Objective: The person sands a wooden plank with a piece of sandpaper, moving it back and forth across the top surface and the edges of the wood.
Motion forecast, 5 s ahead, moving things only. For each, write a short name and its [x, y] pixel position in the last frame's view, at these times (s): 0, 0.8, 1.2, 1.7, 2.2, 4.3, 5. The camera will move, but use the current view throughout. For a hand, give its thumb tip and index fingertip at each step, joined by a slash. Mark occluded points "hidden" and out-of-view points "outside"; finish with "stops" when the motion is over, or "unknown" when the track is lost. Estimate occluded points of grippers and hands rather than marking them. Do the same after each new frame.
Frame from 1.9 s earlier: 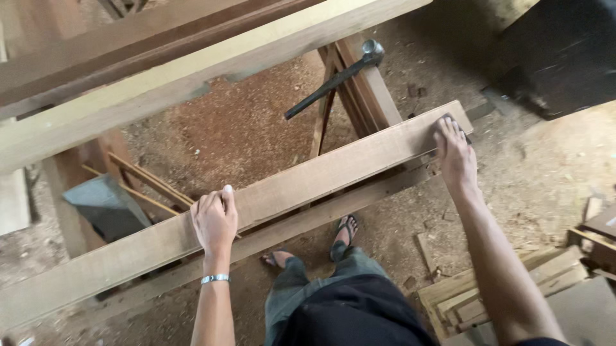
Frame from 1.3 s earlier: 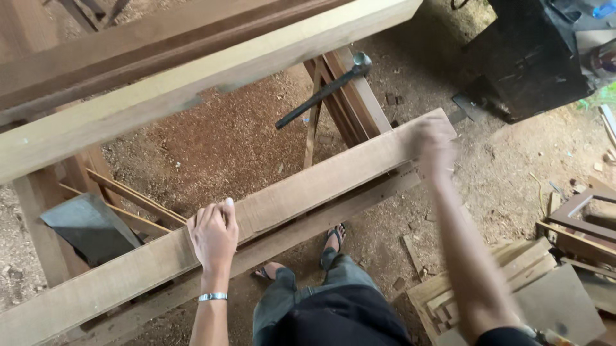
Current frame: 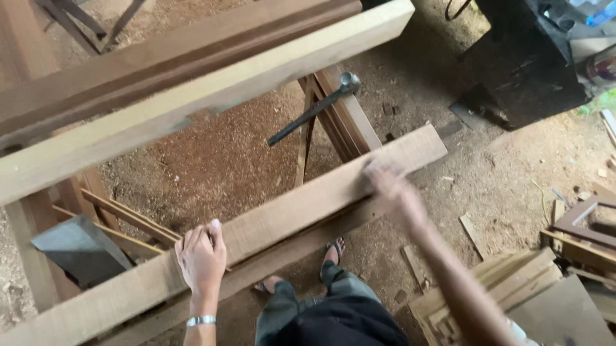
dark folded piece of sandpaper: [375, 171] [383, 141] [427, 139] [422, 139] [412, 126] [350, 193] [282, 192]
left hand: [216, 220]/[214, 230] [217, 219]/[216, 231] [217, 220]/[215, 230] [212, 220]/[212, 232] [213, 216]/[213, 228] [305, 216]/[300, 201] [281, 209]/[277, 194]
right hand: [368, 185]/[359, 174] [384, 141]/[375, 141] [415, 145]/[404, 144] [421, 134]/[408, 139] [412, 140]/[413, 123] [362, 191]/[341, 191] [292, 186]/[289, 172]

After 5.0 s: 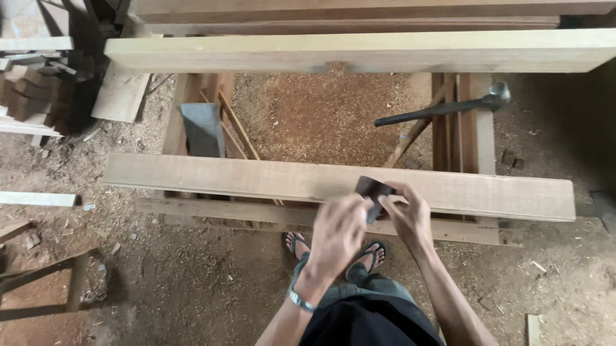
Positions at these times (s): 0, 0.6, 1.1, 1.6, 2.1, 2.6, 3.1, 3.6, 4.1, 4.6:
dark folded piece of sandpaper: [372, 197] [393, 187] [393, 191] [225, 178] [237, 169] [250, 174] [288, 191] [296, 184] [344, 199] [303, 190]
left hand: [365, 211]/[368, 196] [394, 206]/[393, 188] [409, 211]/[406, 183] [248, 179]/[231, 162] [251, 179]/[255, 167] [260, 187]/[261, 169] [302, 209]/[290, 183] [305, 197]/[307, 180] [342, 217]/[347, 194] [298, 203]/[298, 191]
right hand: [382, 197]/[385, 183] [435, 148]/[432, 145] [429, 157]/[429, 162] [430, 161]/[430, 170] [433, 163]/[433, 170] [438, 163]/[434, 171] [430, 167]/[426, 175] [362, 165]/[376, 182] [372, 174]/[387, 186] [375, 170]/[394, 184]

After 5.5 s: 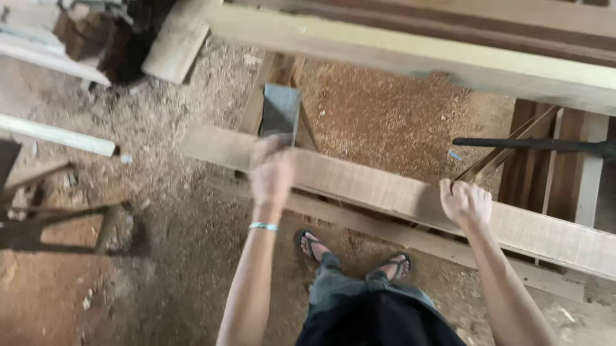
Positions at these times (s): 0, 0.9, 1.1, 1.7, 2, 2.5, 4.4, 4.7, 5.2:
dark folded piece of sandpaper: [274, 145] [421, 194] [329, 157] [340, 165] [330, 175] [342, 187] [317, 166] [254, 146] [250, 142]
left hand: [285, 153]/[287, 142] [419, 197]/[418, 190] [335, 161]/[333, 166] [332, 168]/[340, 166] [306, 176]/[323, 170] [329, 196]/[354, 177] [318, 180]/[317, 167] [259, 148]/[267, 152] [264, 151]/[260, 145]
right hand: [448, 180]/[456, 201] [443, 184]/[450, 201] [446, 182]/[452, 201] [436, 180]/[445, 200] [435, 179]/[443, 201] [378, 205]/[376, 182] [457, 187]/[472, 200] [465, 190]/[478, 200] [466, 186]/[479, 201]

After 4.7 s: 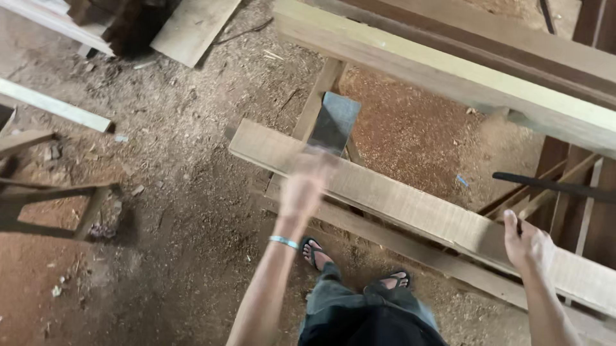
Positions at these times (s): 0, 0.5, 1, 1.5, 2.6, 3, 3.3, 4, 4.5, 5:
dark folded piece of sandpaper: [320, 159] [311, 153] [333, 159] [362, 160] [342, 153] [386, 198] [414, 232] [410, 196] [395, 189] [407, 188]
left hand: [328, 161]/[330, 165] [328, 165]/[319, 157] [344, 166]/[335, 162] [369, 163]/[361, 174] [354, 163]/[347, 165] [386, 209]/[384, 203] [398, 249]/[408, 239] [357, 170]/[352, 154] [352, 164]/[351, 157] [351, 162]/[351, 158]
right hand: [509, 213]/[517, 222] [511, 209]/[518, 223] [507, 205]/[511, 222] [512, 203]/[511, 215] [518, 209]/[518, 220] [521, 213]/[517, 215] [435, 251]/[436, 207] [416, 206]/[422, 195] [405, 199]/[403, 188] [412, 191]/[402, 179]

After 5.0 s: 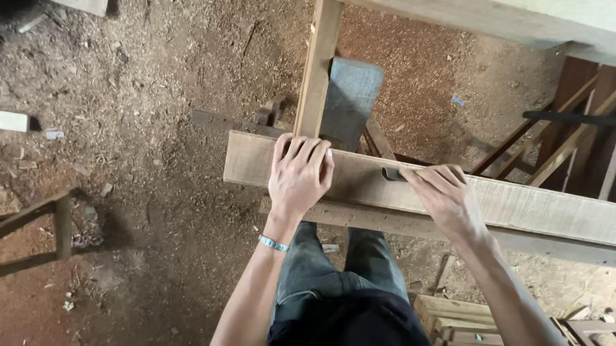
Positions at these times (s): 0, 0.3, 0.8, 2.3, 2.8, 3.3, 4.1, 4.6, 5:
dark folded piece of sandpaper: [397, 175] [381, 171] [402, 170] [343, 151] [371, 156] [395, 159] [386, 158] [388, 180] [384, 183]
left hand: [327, 150]/[327, 143] [326, 155]/[328, 140] [327, 155]/[327, 140] [322, 154]/[323, 135] [311, 149]/[313, 119] [310, 148]/[312, 124] [306, 144]/[312, 127] stops
right hand: [403, 177]/[391, 163] [406, 178]/[383, 165] [404, 173]/[395, 163] [377, 168]/[368, 158] [397, 167]/[387, 162] [391, 165]/[391, 158] [388, 159]/[396, 164] [384, 160]/[395, 170] [380, 162]/[393, 175]

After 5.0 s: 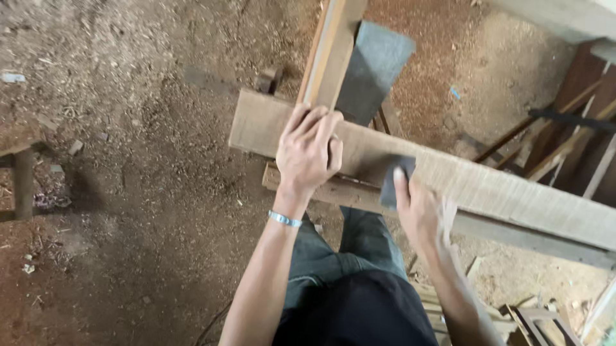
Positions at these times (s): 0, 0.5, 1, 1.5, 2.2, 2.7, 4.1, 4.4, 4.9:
dark folded piece of sandpaper: [397, 181] [387, 171] [379, 146] [382, 177] [373, 158] [368, 175] [402, 156] [417, 167] [420, 160]
left hand: [332, 129]/[337, 113] [332, 131]/[338, 117] [335, 134]/[340, 121] [339, 131]/[344, 117] [342, 129]/[346, 115] [345, 128]/[348, 110] [340, 130]/[343, 120] [337, 130]/[342, 120] [334, 133]/[342, 124]
right hand: [397, 159]/[404, 173] [387, 158]/[397, 178] [380, 152]/[390, 163] [380, 161]/[390, 174] [372, 151]/[378, 160] [364, 158]/[376, 167] [406, 158]/[415, 178] [416, 164]/[427, 183] [425, 168]/[432, 193]

